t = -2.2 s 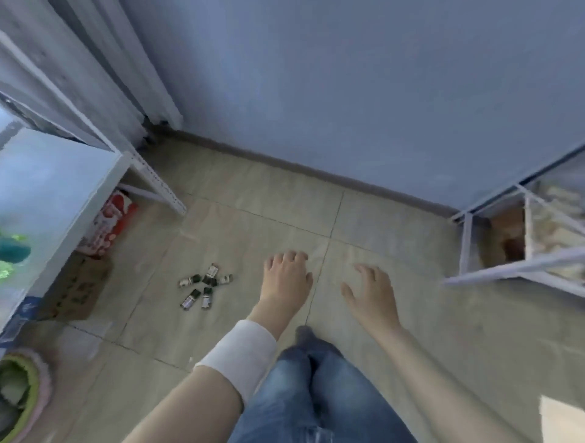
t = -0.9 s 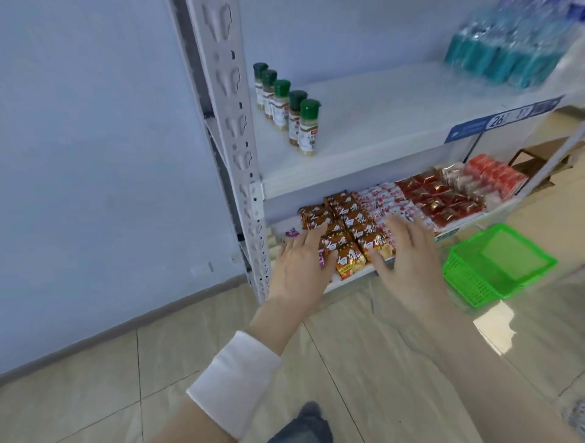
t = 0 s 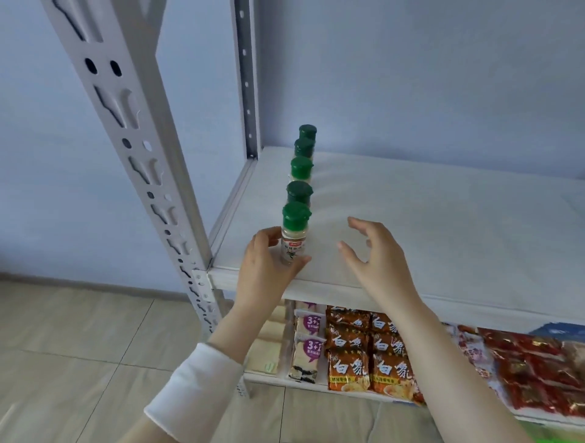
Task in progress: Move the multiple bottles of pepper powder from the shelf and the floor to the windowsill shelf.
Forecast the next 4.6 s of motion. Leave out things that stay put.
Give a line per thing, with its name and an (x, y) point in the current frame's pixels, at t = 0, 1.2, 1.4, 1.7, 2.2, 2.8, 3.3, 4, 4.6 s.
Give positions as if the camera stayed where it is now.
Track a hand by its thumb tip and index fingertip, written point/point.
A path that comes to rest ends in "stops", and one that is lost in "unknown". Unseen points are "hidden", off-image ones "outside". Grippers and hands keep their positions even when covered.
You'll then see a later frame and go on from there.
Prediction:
white pepper bottle with bright green cap: (293, 235) (264, 260) (247, 312) (76, 412) outside outside outside outside outside
red pepper bottle with dark green cap: (299, 201) (314, 223) (302, 267) (176, 360) outside outside outside outside outside
left hand: (306, 256)/(279, 228) (283, 272)/(269, 260) (268, 323)/(251, 306) (120, 412)/(107, 390) outside outside outside outside outside
right hand: (338, 241)/(346, 215) (300, 243)/(305, 224) (292, 289)/(292, 266) (184, 379)/(179, 359) outside outside outside outside outside

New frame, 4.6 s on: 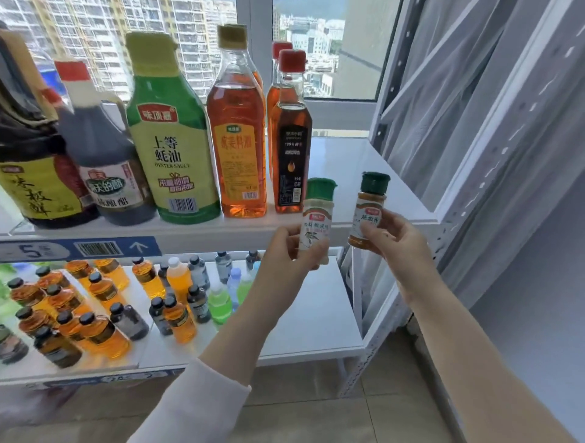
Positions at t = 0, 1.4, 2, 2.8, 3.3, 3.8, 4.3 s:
white pepper bottle with bright green cap: (316, 222) (332, 168) (339, 159) (325, 147) (311, 145) (310, 145) hidden
red pepper bottle with dark green cap: (368, 211) (313, 127) (333, 102) (333, 102) (333, 102) (333, 102) hidden
left hand: (326, 237)/(317, 226) (343, 171)/(335, 173) (349, 165)/(338, 162) (344, 168)/(321, 161) (345, 164)/(326, 156) (345, 166)/(327, 158) (346, 247)/(331, 221)
right hand: (361, 222)/(368, 207) (301, 149)/(306, 137) (350, 127)/(346, 134) (322, 141)/(327, 129) (307, 140)/(313, 128) (308, 142)/(319, 128) (358, 229)/(374, 209)

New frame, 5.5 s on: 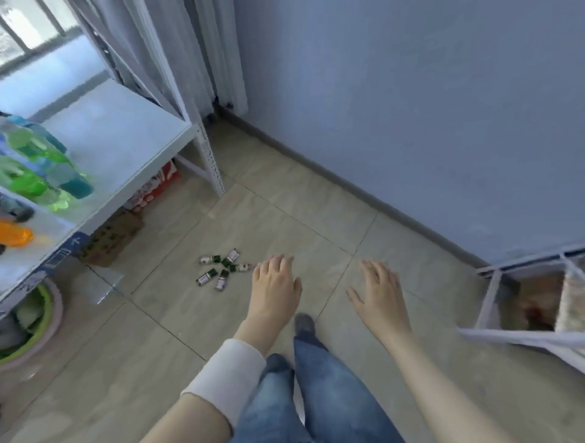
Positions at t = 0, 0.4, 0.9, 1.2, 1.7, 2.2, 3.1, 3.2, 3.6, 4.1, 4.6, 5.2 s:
left hand: (297, 271)/(289, 246) (457, 326)/(456, 292) outside outside outside outside outside outside outside outside outside outside
right hand: (347, 283)/(362, 256) (501, 374)/(526, 353) outside outside outside outside outside outside outside outside outside outside

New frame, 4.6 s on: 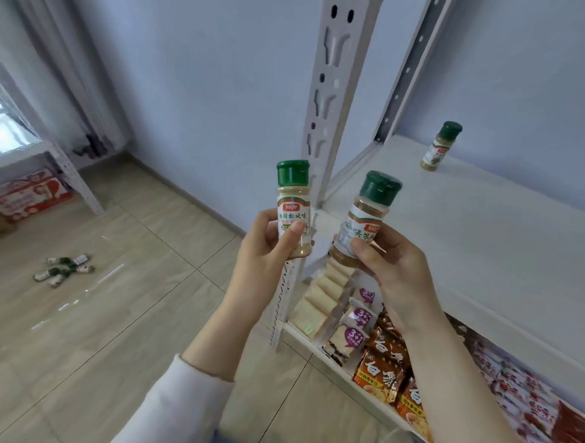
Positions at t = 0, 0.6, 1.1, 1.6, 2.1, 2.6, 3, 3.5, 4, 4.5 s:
white pepper bottle with bright green cap: (293, 208) outside outside outside outside outside outside outside outside outside
brown spice bottle with dark green cap: (365, 218) outside outside outside outside outside outside outside outside outside
left hand: (301, 222)/(300, 214) outside outside outside outside outside outside outside outside outside
right hand: (353, 246)/(350, 223) outside/(5, 200) outside outside outside outside outside outside outside outside

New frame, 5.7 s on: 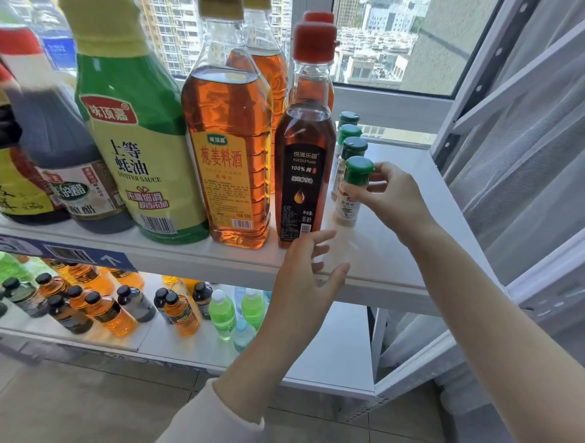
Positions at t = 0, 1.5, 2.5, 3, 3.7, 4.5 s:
left hand: (349, 261)/(340, 229) outside unknown
right hand: (343, 180)/(358, 164) outside unknown

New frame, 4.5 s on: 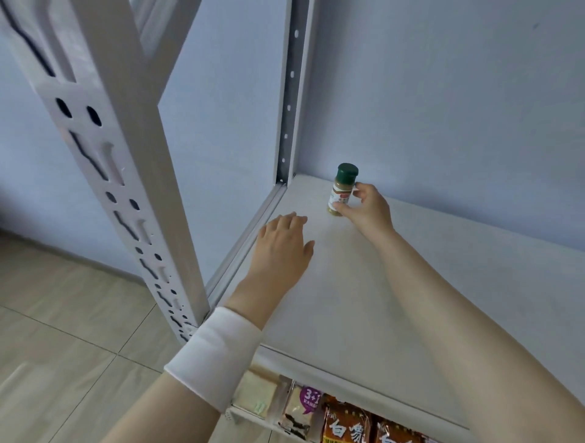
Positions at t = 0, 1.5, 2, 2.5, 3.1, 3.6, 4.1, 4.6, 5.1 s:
tan spice bottle with dark green cap: (342, 189) (334, 349) outside outside outside outside outside outside outside
left hand: (311, 236)/(303, 209) (266, 405)/(262, 344) outside outside unknown
right hand: (332, 203)/(354, 183) (310, 361)/(328, 334) outside outside unknown

